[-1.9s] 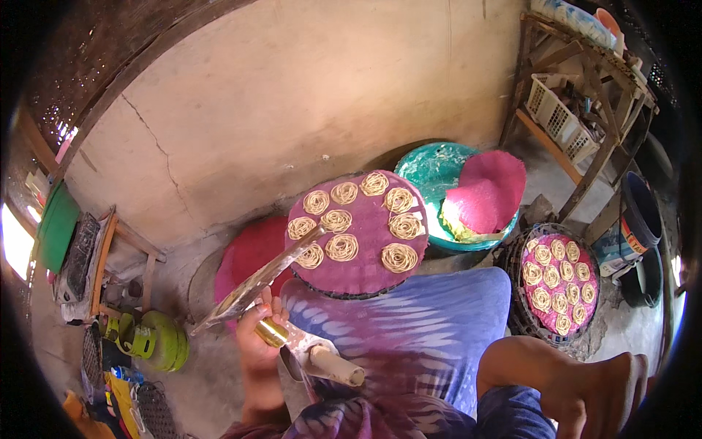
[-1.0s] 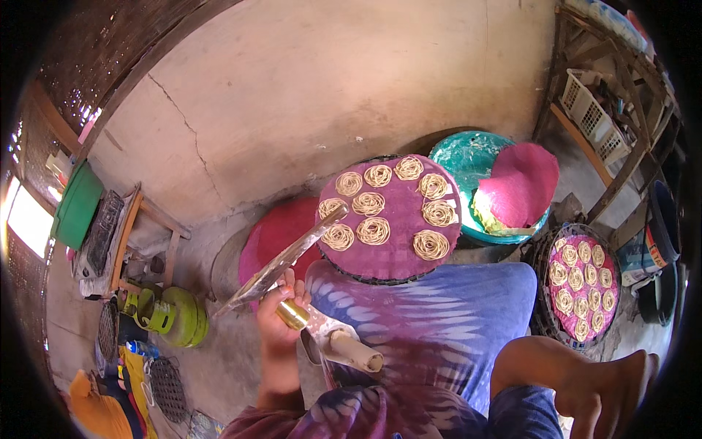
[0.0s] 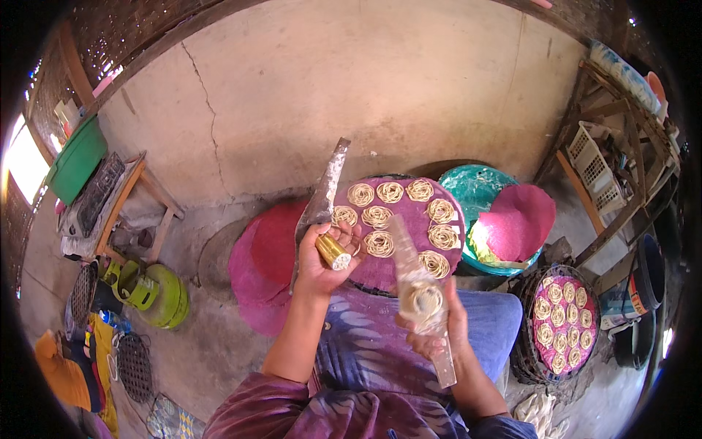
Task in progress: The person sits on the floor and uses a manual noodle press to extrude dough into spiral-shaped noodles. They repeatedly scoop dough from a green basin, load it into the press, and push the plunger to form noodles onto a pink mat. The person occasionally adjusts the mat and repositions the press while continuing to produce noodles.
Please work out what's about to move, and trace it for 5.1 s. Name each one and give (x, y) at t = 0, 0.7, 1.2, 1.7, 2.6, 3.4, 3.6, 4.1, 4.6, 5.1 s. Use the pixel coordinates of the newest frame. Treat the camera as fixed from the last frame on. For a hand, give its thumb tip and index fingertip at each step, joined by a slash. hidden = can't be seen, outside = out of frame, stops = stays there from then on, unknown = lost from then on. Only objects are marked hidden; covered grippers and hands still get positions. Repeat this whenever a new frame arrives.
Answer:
metal noodle press with brass cylinder: (317, 219) (337, 229) (337, 227) (339, 229) (335, 230) (356, 273) (362, 273) (401, 279) (421, 187) (422, 184)
wooden plunger with handle: (422, 302) (422, 275) (423, 279) (426, 275) (438, 275) (451, 246) (439, 255) (445, 254) (442, 171) (432, 165)
left hand: (326, 223)/(331, 235) (345, 233)/(352, 249) (348, 234)/(354, 247) (351, 237)/(355, 249) (340, 233)/(345, 249) (381, 286)/(381, 260) (391, 301)/(393, 278) (384, 249)/(403, 215) (375, 129)/(393, 124) (361, 124)/(375, 121)
right hand: (459, 275)/(402, 289) (452, 272)/(410, 280) (448, 277)/(406, 283) (450, 273)/(412, 279) (467, 270)/(425, 282) (468, 254)/(452, 240) (427, 295)/(452, 228) (479, 279)/(428, 313) (464, 168)/(454, 203) (456, 169)/(458, 205)

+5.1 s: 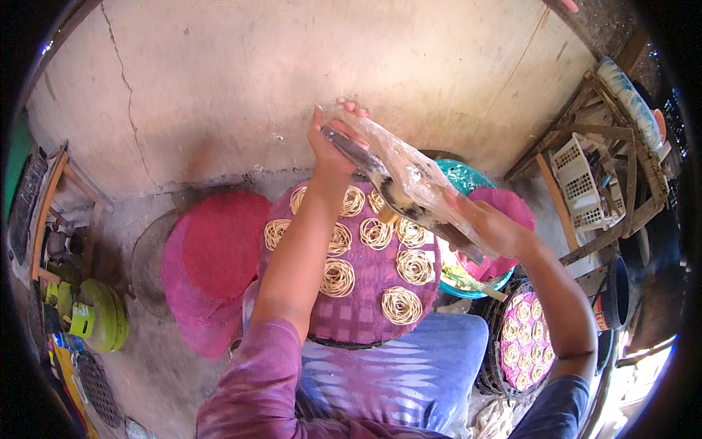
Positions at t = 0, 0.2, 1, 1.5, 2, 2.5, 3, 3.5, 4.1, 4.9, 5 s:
metal noodle press with brass cylinder: (397, 204) (383, 206) (393, 248) (382, 240) (383, 240) (367, 291) (354, 297) (355, 286) (300, 306) (331, 286) (333, 286)
wooden plunger with handle: (415, 179) (406, 185) (412, 227) (406, 222) (404, 229) (388, 275) (377, 275) (374, 270) (315, 282) (354, 268) (355, 268)
left hand: (315, 105)/(336, 103) (310, 107)/(332, 107) (325, 143)/(343, 146) (316, 135)/(328, 138) (324, 140)/(336, 148) (293, 185)/(308, 189) (278, 183)/(283, 193) (278, 187)/(287, 197) (223, 202)/(223, 213) (230, 196)/(287, 201) (253, 213)/(299, 217)
right hand: (450, 192)/(441, 233) (447, 202)/(435, 238) (447, 238)/(432, 277) (447, 242)/(441, 286) (443, 246)/(435, 278) (432, 289)/(427, 328) (431, 294)/(432, 330) (418, 286)/(419, 312) (367, 291)/(390, 331) (398, 286)/(405, 314) (402, 286)/(407, 315)

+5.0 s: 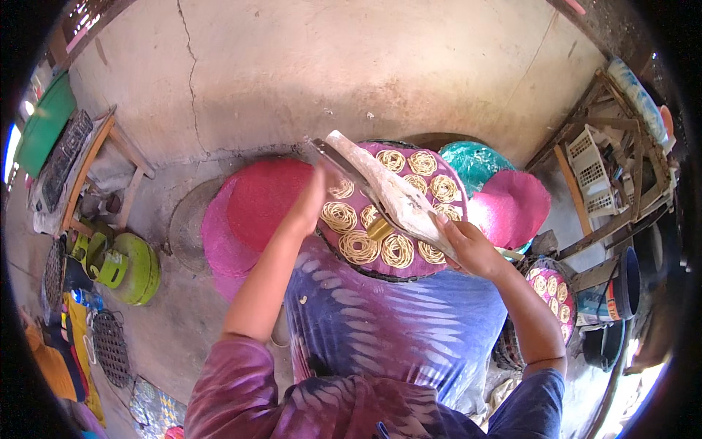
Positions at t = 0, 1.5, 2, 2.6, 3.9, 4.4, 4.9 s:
metal noodle press with brass cylinder: (381, 217) (544, 269) (543, 264) (535, 260) (526, 256) (390, 282) (447, 281)
wooden plunger with handle: (400, 202) (558, 268) (553, 266) (547, 262) (542, 255) (412, 308) (523, 264)
round red mat: (265, 204) (277, 200) (252, 188) (378, 90) (423, 207) stops
left hand: (320, 154)/(353, 165) (252, 231)/(249, 237) (214, 178)/(214, 158) (348, 85)/(376, 29) (343, 187)/(327, 149) (432, 330)/(445, 312) (468, 310)/(464, 297)
right hand: (438, 214)/(440, 250) (539, 289)/(523, 281) (535, 289)/(519, 281) (532, 284)/(512, 282) (530, 283)/(504, 284) (452, 295)/(445, 292) (498, 245)/(520, 213)

